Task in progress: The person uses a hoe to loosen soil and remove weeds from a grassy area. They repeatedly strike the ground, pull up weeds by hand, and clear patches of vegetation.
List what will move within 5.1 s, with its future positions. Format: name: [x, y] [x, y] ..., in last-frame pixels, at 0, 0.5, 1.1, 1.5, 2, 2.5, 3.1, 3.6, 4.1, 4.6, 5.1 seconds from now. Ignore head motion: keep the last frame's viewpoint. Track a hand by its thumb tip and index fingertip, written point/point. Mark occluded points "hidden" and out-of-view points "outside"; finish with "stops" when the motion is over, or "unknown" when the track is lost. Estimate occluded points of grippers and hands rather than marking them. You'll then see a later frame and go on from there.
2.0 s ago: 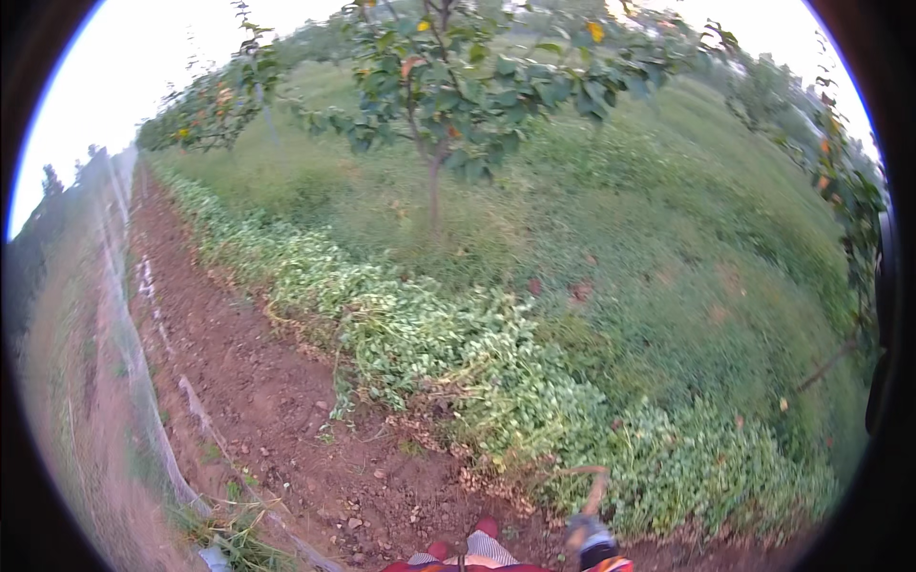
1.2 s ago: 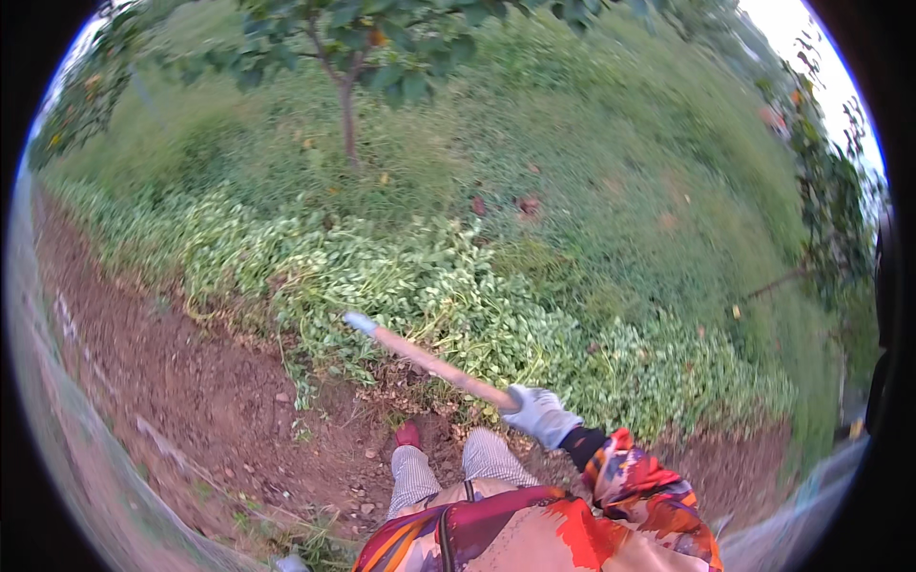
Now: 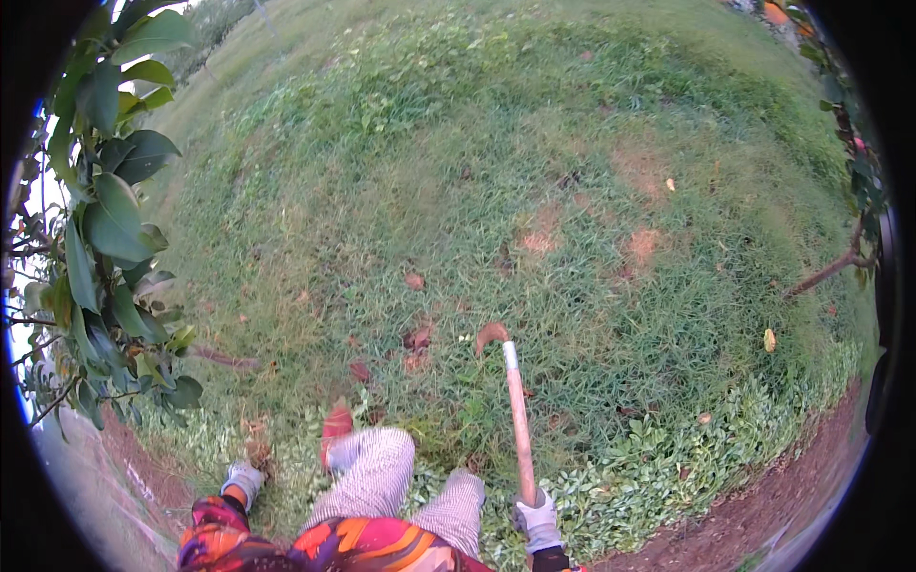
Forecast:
wooden-handled sickle: [518, 410] [535, 338] [444, 148] [398, 132] [350, 99] [283, 95] [258, 90] [233, 87] [226, 86] [209, 101] [187, 116]
bunch of long grass with brown roots: [262, 450] [273, 373] [276, 300] [262, 279] [243, 260] [210, 227] [198, 202] [183, 183] [172, 169] [172, 161] [157, 167]
left hand: [261, 471]/[248, 459] [274, 381]/[266, 383] [283, 304]/[275, 317] [268, 278]/[263, 292] [248, 266]/[245, 279] [213, 224]/[210, 234] [204, 197]/[203, 201] [191, 164]/[190, 168] [175, 164]/[170, 170] [175, 156]/[170, 163] [155, 166]/[150, 171]
right hand: [513, 500]/[520, 498] [538, 432]/[551, 427] [479, 178]/[489, 165] [433, 142]/[439, 136] [362, 111]/[367, 109] [298, 93]/[301, 91] [272, 80]/[275, 78] [244, 76]/[247, 74] [234, 75]/[236, 73] [216, 88]/[219, 86] [195, 101]/[198, 100]

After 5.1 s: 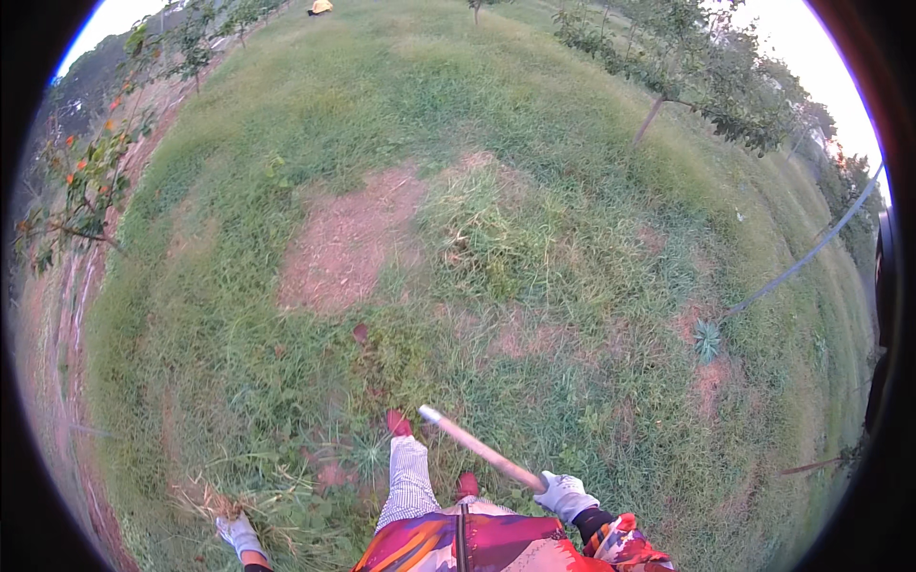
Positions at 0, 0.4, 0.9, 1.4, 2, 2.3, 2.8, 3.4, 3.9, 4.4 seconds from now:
wooden-handled sickle: [479, 449] [416, 400] [415, 285] [437, 272] [452, 266] [449, 264] [443, 262] [434, 263] stops
bunch of long grass with brown roots: [243, 506] [253, 295] [424, 229] stops
bunch of leafy red-stemmed weeds: hidden hidden hidden hidden [386, 296] [384, 303] [427, 387] [367, 338] [358, 361] [321, 349]
left hand: [239, 507]/[216, 508] [240, 289]/[233, 278] [385, 176]/[381, 160] [391, 310]/[383, 312] [405, 305]/[381, 301] [376, 310]/[375, 312] [466, 401]/[466, 417] [354, 331]/[355, 321] [343, 365]/[338, 369] [322, 359]/[316, 354]
right hand: [531, 496]/[543, 484] [480, 429]/[489, 418] [451, 309]/[456, 309] [439, 303]/[444, 303] [445, 297]/[448, 302] [442, 295]/[445, 299] [439, 291]/[442, 294] [431, 294]/[434, 297] [429, 299]/[432, 302] [433, 303]/[435, 306]

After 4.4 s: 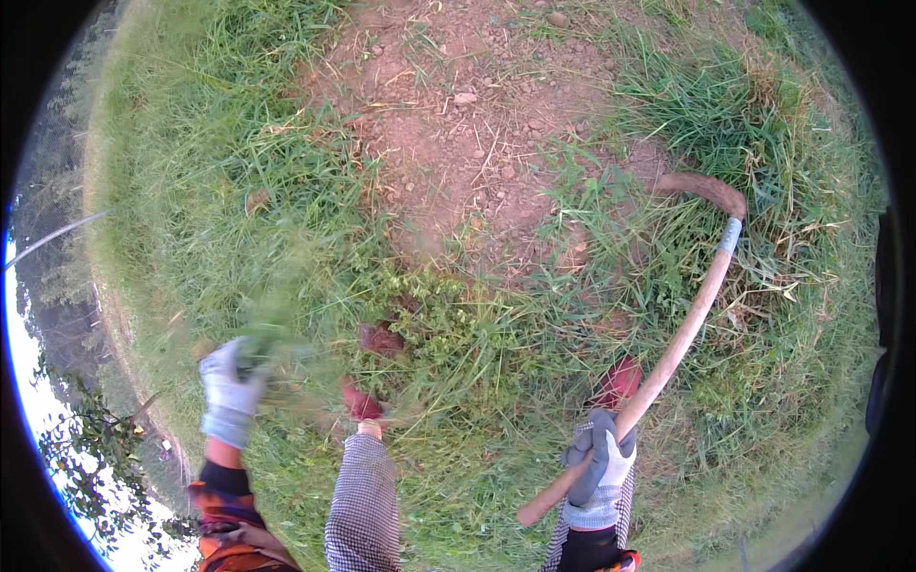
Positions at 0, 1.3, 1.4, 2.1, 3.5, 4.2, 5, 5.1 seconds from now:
wooden-handled sickle: [694, 317] [592, 313] [574, 311] [527, 341] [478, 382] [544, 319] [530, 309] [499, 335]
bunch of leafy red-stemmed weeds: [279, 329] [454, 386] [453, 393] [459, 417] [406, 354] [403, 357] stops
left hand: [270, 364]/[259, 345] [424, 392]/[416, 393] [446, 425]/[436, 422] [436, 450]/[432, 429] [374, 357]/[374, 346] [364, 360]/[359, 334] [357, 365]/[351, 346] [359, 366]/[353, 348]
right hand: [604, 420]/[603, 417] [548, 458]/[554, 449] [533, 460]/[541, 449] [505, 465]/[509, 463] [460, 474]/[467, 468] [472, 443]/[480, 434] [466, 432]/[472, 423] [463, 443]/[470, 435]

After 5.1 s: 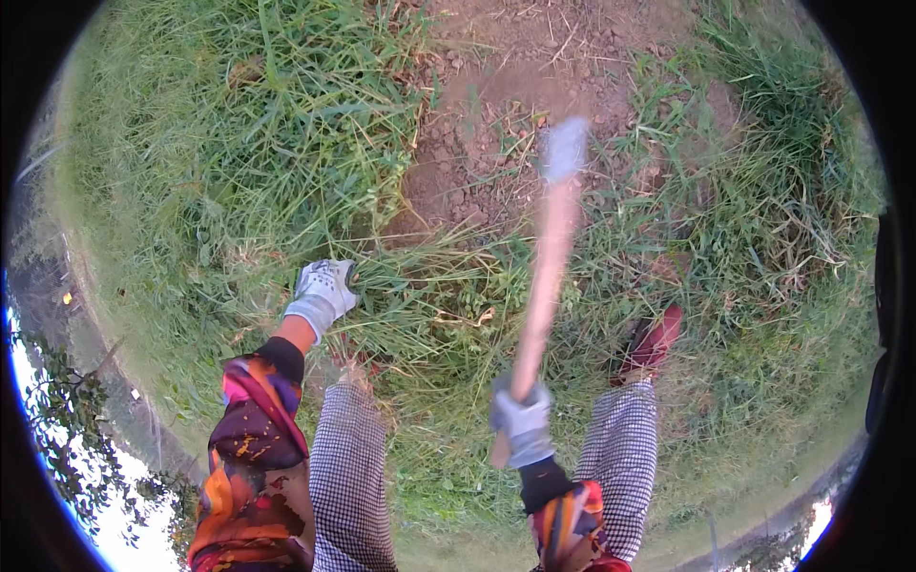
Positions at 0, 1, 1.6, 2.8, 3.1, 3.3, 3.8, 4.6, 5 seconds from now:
wooden-handled sickle: [551, 265] [631, 285] [677, 235] [808, 417] [792, 415] [780, 433] [735, 477] [760, 478] [830, 417]
bunch of leafy red-stemmed weeds: [415, 289] [425, 300] [429, 295] outside outside [497, 53] hidden [847, 231] [847, 231]
left hand: [358, 295]/[351, 271] [371, 331]/[371, 295] [402, 363]/[382, 337] unknown
right hand: [499, 401]/[505, 391] [538, 444]/[539, 435] [577, 421]/[578, 407] [707, 546]/[713, 527] [706, 506]/[704, 501] [691, 519]/[687, 512] [637, 563]/[637, 560] outside/[687, 568] [748, 552]/[746, 542]

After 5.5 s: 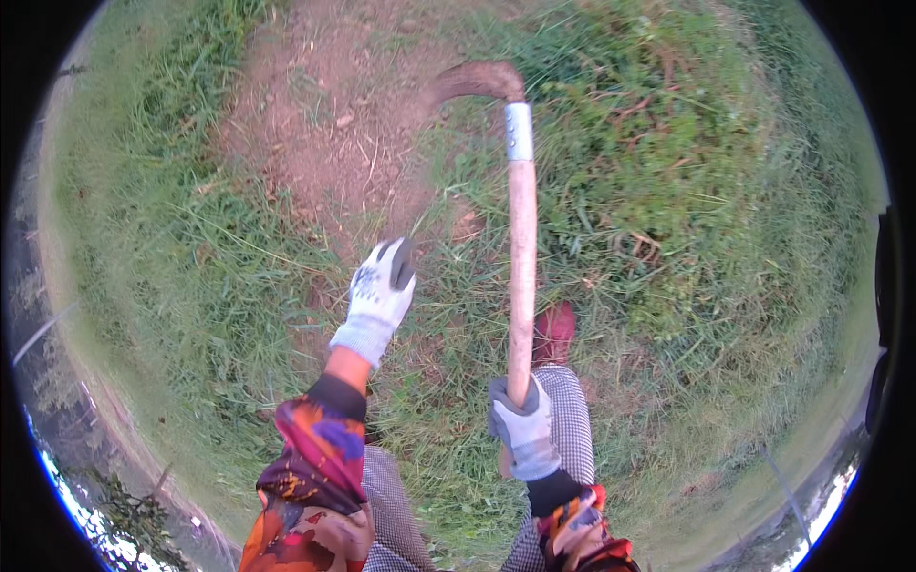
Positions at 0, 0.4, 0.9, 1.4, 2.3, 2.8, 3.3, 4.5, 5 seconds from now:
wooden-handled sickle: [522, 246] [534, 253] [553, 241] [546, 233] [535, 222] [574, 239] [583, 234] [578, 215] [568, 208]
handful of green grass: hidden [436, 273] [435, 301] [459, 306] [460, 341] [396, 309] [437, 234] [439, 176] [445, 153]
left hand: [411, 270]/[405, 244] [465, 297]/[451, 253] [462, 316]/[432, 302] [459, 307]/[432, 311] [452, 354]/[449, 362] [392, 322]/[381, 307] [436, 261]/[431, 239] [420, 201]/[415, 191] [439, 172]/[427, 150]

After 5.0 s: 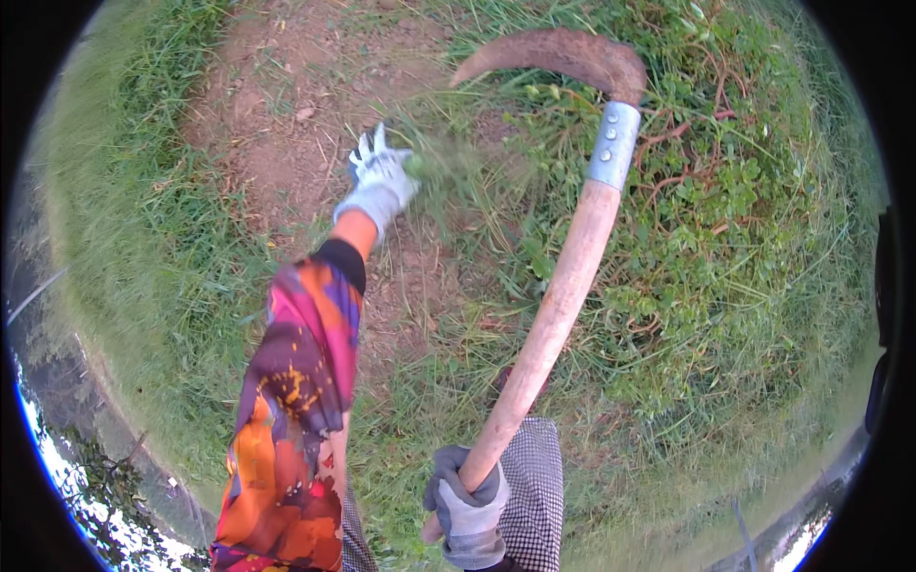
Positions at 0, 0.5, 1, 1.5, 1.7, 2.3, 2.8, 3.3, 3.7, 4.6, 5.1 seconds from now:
wooden-handled sickle: [577, 266] [589, 266] [577, 268] [599, 265] [593, 267] [570, 282] [553, 272] [540, 286] [531, 303] [563, 298] [500, 292]
handful of green grass: [437, 164] [509, 235] [495, 246] [498, 237] stops
handful of green grass: hidden hidden hidden hidden [400, 409] [417, 372] [427, 389] [403, 398] [417, 400] [402, 353] [260, 284]
left hand: [429, 185]/[420, 156] [492, 251]/[494, 237] [498, 282]/[497, 266] [429, 446]/[427, 435] [421, 491]/[422, 473] [467, 390]/[433, 358] [446, 412]/[431, 401] [444, 423]/[429, 395] [461, 419]/[444, 408] [405, 358]/[403, 347] [284, 282]/[285, 278]
right hand: [442, 469]/[444, 459] [441, 469]/[445, 453] [447, 470]/[446, 454] [453, 461]/[458, 448] [443, 461]/[447, 449] [431, 469]/[435, 457] [427, 466]/[433, 455] [417, 467]/[424, 457] [420, 470]/[427, 460] [425, 474]/[431, 462] [409, 468]/[422, 462]

